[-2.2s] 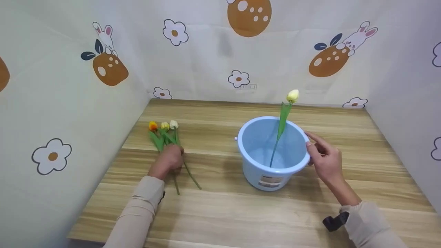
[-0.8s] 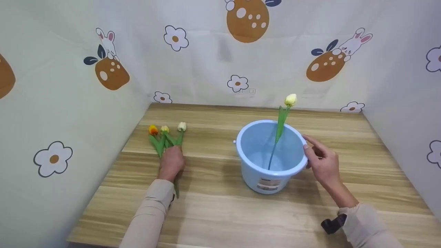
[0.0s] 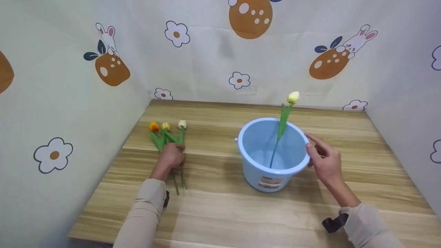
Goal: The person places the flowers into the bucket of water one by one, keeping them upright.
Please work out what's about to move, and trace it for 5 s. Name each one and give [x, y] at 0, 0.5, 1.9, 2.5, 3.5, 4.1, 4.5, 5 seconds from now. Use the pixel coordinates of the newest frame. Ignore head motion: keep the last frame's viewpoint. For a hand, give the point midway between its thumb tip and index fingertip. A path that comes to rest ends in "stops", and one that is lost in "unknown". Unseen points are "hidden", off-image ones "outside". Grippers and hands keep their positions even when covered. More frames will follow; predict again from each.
white tulip: [181, 141] [181, 142] [194, 128] [196, 124] [199, 116] [202, 113] [205, 110] [208, 107]
left hand: [180, 155] [184, 157] [200, 143] [202, 137] [206, 127] [211, 123] [214, 121] [217, 119]

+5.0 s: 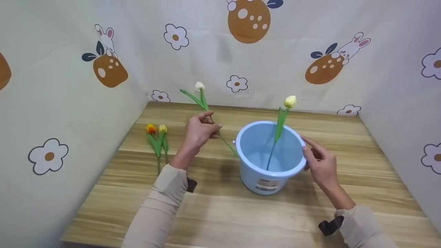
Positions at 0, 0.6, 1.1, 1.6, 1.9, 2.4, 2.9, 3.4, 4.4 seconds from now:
white tulip: [207, 110] [211, 106] [215, 103] [223, 101] [225, 101] [230, 102] [236, 103] [243, 105] [254, 108]
left hand: [215, 121] [220, 119] [225, 118] [231, 118] [233, 118] [238, 119] [243, 120] [248, 122] [257, 126]

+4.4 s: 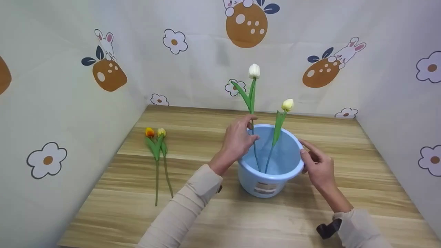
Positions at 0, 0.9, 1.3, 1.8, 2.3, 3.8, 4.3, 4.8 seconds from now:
white tulip: [252, 112] [261, 117] [262, 119] [264, 122] [267, 122] [268, 126] [267, 130] [267, 130]
left hand: [255, 130] [261, 136] [261, 139] [262, 142] [264, 142] [266, 143] [250, 133] [219, 130]

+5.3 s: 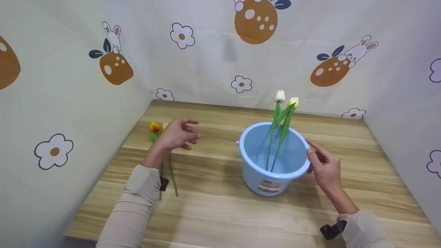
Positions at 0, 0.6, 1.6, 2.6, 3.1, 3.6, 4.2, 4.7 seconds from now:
yellow tulip: [170, 157] [170, 157] [170, 157] [170, 157] [169, 146] [169, 143] stops
left hand: [198, 132] [184, 139] [171, 150] unknown

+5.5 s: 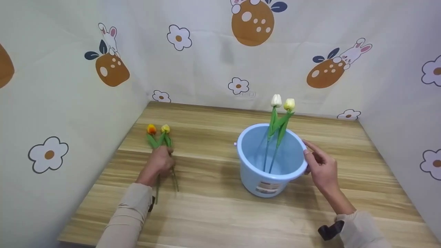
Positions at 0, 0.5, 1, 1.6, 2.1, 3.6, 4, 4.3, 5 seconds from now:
yellow tulip: [169, 143] [169, 141] [173, 135] [179, 130] [182, 128] [190, 125] [192, 123] [194, 122] [197, 121]
left hand: [169, 159] [169, 157] [174, 151] [180, 146] [183, 142] [190, 140] [192, 139] [194, 138] [198, 138]

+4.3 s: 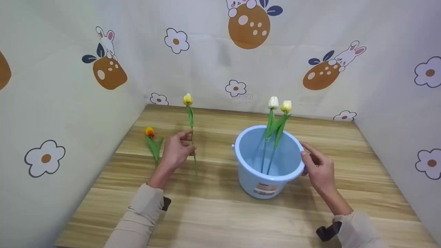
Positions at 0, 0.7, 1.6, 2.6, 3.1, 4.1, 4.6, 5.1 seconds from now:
yellow tulip: [192, 125] [195, 123] [199, 121] [200, 117] [202, 116] [204, 115] stops
left hand: [192, 141] [196, 140] [201, 137] [205, 132] [207, 130] [210, 128] [210, 126] [210, 124]

